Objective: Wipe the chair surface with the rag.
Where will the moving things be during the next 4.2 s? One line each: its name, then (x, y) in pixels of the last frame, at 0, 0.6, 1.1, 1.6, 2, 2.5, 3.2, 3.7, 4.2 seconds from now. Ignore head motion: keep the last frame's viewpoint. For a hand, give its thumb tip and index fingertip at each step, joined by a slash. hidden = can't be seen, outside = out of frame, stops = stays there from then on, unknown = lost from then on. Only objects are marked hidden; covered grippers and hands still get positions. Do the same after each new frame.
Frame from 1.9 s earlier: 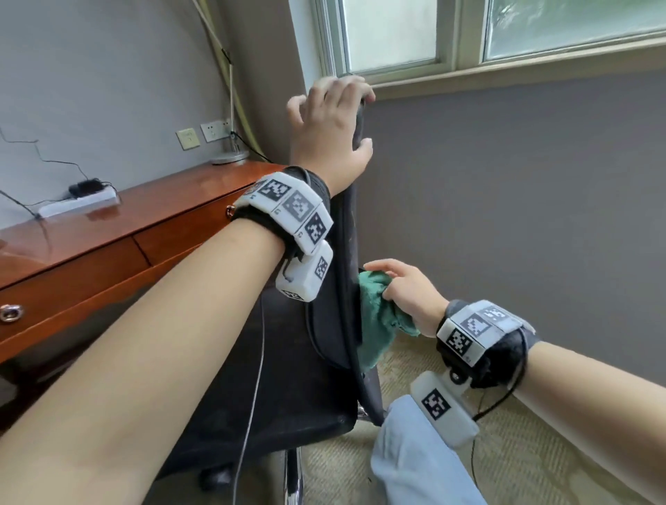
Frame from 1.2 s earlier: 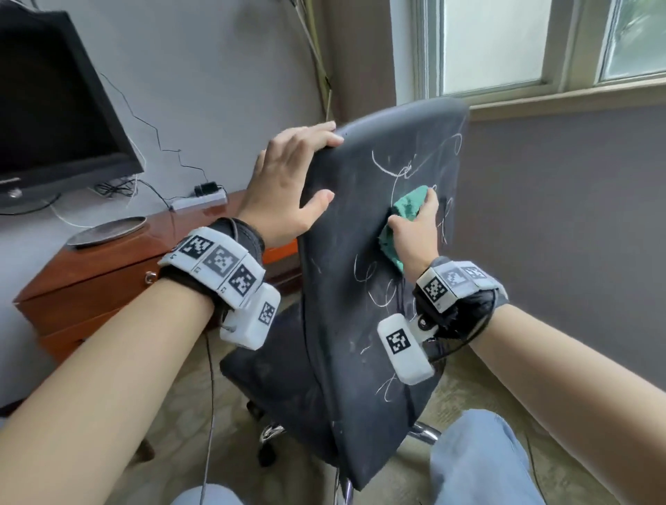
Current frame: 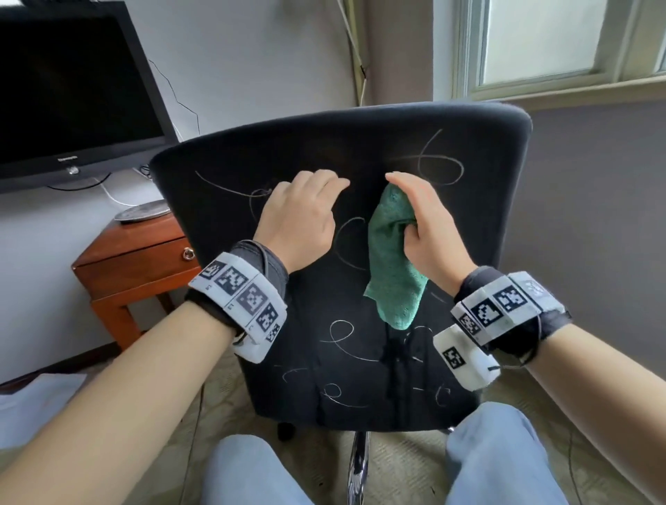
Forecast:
green rag: (393, 260) (420, 257) (445, 241) (492, 305) (464, 308) (451, 310) (452, 276) (416, 191) (395, 186)
black office chair: (349, 271) (360, 267) (379, 263) (374, 251) stops
left hand: (328, 213)/(341, 189) (373, 218)/(392, 166) (392, 208)/(416, 161) (466, 283)/(466, 264) (460, 281)/(460, 284) (450, 289)/(453, 293) (442, 250)/(447, 241) (397, 161)/(376, 162) (367, 171)/(360, 129)
right hand: (422, 231)/(390, 176) (451, 225)/(429, 169) (467, 212)/(449, 154) (504, 265)/(491, 195) (484, 293)/(459, 280) (473, 289)/(465, 274) (480, 272)/(472, 264) (448, 159)/(468, 150) (414, 177)/(417, 153)

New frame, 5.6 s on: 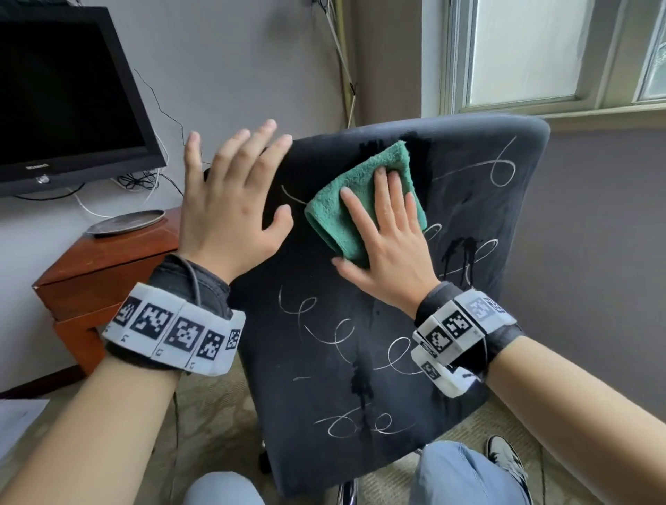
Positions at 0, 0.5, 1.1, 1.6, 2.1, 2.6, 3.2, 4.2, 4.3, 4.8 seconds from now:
green rag: (362, 203) (411, 149) (447, 151) (430, 157) (434, 177) (424, 154) (457, 148) (367, 245) (367, 239) (365, 179)
black office chair: (364, 297) (355, 272) (348, 258) (343, 251) (344, 248) (344, 248) (340, 249) (338, 254) stops
left hand: (281, 203)/(278, 138) (283, 216)/(267, 132) (269, 208)/(258, 137) (278, 198)/(257, 141) (275, 195)/(257, 141) (271, 192)/(249, 143) (271, 190)/(246, 143) (267, 194)/(245, 143) stops
right hand: (337, 253)/(347, 186) (387, 161)/(410, 115) (442, 147)/(469, 130) (419, 153)/(443, 121) (423, 183)/(447, 147) (413, 154)/(434, 121) (447, 152)/(472, 128) (345, 265)/(356, 233) (348, 257)/(360, 224) (337, 203)/(353, 162)

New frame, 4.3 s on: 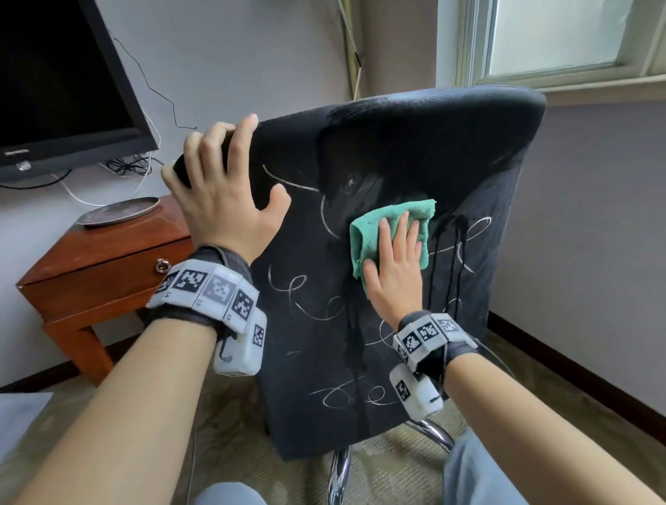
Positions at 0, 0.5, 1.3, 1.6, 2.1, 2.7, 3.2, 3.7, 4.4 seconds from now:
green rag: (390, 235) (393, 165) (388, 144) (364, 250) (359, 138) (352, 176) (344, 229) (303, 142) (297, 218)
black office chair: (364, 266) (363, 263) (379, 259) (385, 258) (380, 257) (388, 273) stops
left hand: (272, 185)/(244, 121) (272, 189)/(244, 122) (311, 198)/(270, 116) (296, 202)/(253, 125) (276, 211)/(259, 128) (273, 219)/(261, 142) (255, 235)/(233, 139) (244, 224)/(211, 128) (226, 214)/(224, 143)
right hand: (368, 257)/(381, 218) (357, 194)/(377, 143) (354, 182)/(369, 125) (346, 289)/(342, 248) (336, 185)/(330, 130) (339, 215)/(321, 165) (333, 272)/(307, 236) (265, 164)/(240, 107) (279, 261)/(247, 224)

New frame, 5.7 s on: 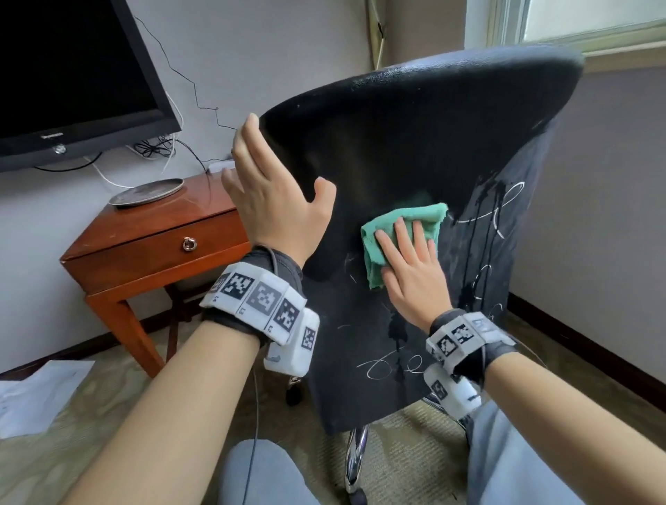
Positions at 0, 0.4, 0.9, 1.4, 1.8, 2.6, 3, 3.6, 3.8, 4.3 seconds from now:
green rag: (403, 237) (499, 141) (438, 199) (444, 193) (557, 115) (489, 177) (516, 166) (453, 274) (459, 245) (460, 267)
black office chair: (406, 234) (399, 234) (389, 236) (385, 242) (379, 237) (375, 230) (372, 229) (381, 231) stops
left hand: (320, 178)/(255, 125) (322, 175)/(245, 122) (281, 168)/(208, 114) (337, 157)/(286, 84) (320, 159)/(273, 91) (322, 151)/(261, 90) (301, 158)/(246, 94) (315, 158)/(258, 91) (307, 162)/(254, 93) (317, 159)/(258, 93)
right hand: (385, 268)/(375, 231) (480, 152)/(508, 120) (423, 213)/(438, 171) (427, 209)/(445, 165) (537, 128)/(573, 101) (465, 180)/(503, 151) (499, 173)/(530, 144) (439, 272)/(467, 260) (443, 243)/(471, 225) (446, 267)/(473, 253)

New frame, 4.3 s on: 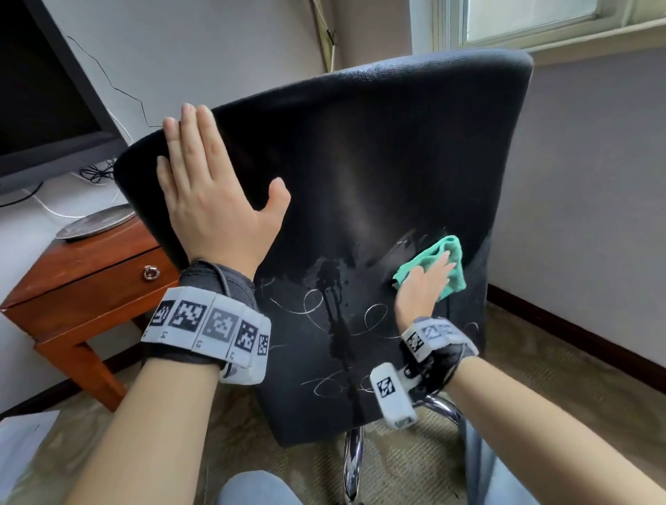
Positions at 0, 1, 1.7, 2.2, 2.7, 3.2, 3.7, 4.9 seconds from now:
green rag: (433, 269) (406, 253) (437, 262) (350, 256) (472, 211) (484, 232) (459, 263) (476, 258)
black office chair: (343, 245) (343, 248) (345, 244) (346, 241) (342, 244) (350, 232) stops
right hand: (419, 271)/(444, 253) (387, 264)/(408, 228) (426, 264)/(449, 245) (338, 275)/(326, 235) (464, 216)/(490, 192) (478, 232)/(499, 217) (448, 254)/(466, 251) (487, 238)/(467, 245)

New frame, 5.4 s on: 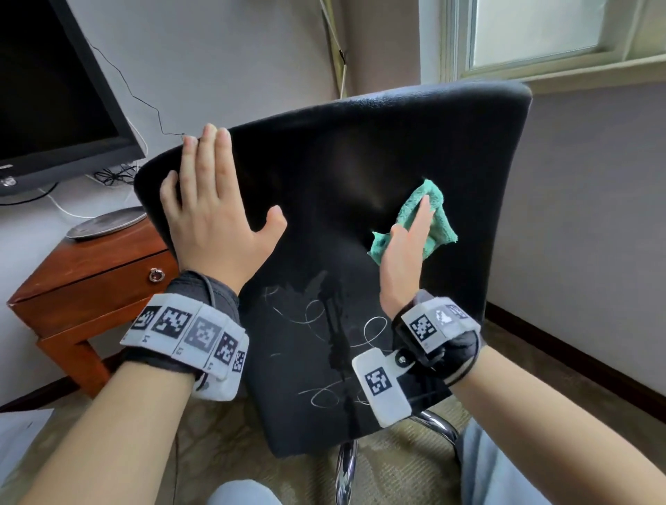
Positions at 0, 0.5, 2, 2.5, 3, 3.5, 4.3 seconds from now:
green rag: (416, 224) (427, 305) (442, 326) (411, 291) (429, 259) (423, 293) (408, 328)
black office chair: (349, 262) (349, 260) (362, 244) (372, 248) (371, 248) (375, 259) (371, 255)
left hand: (269, 202)/(216, 132) (272, 204)/(214, 130) (311, 182)/(263, 121) (327, 174)/(276, 122) (319, 173)/(278, 126) (338, 176)/(291, 128) (320, 184)/(289, 120)
right hand: (394, 228)/(425, 198) (416, 304)/(442, 287) (440, 319)/(435, 307) (389, 286)/(417, 272) (413, 270)/(431, 245) (408, 283)/(426, 278) (394, 335)/(419, 313)

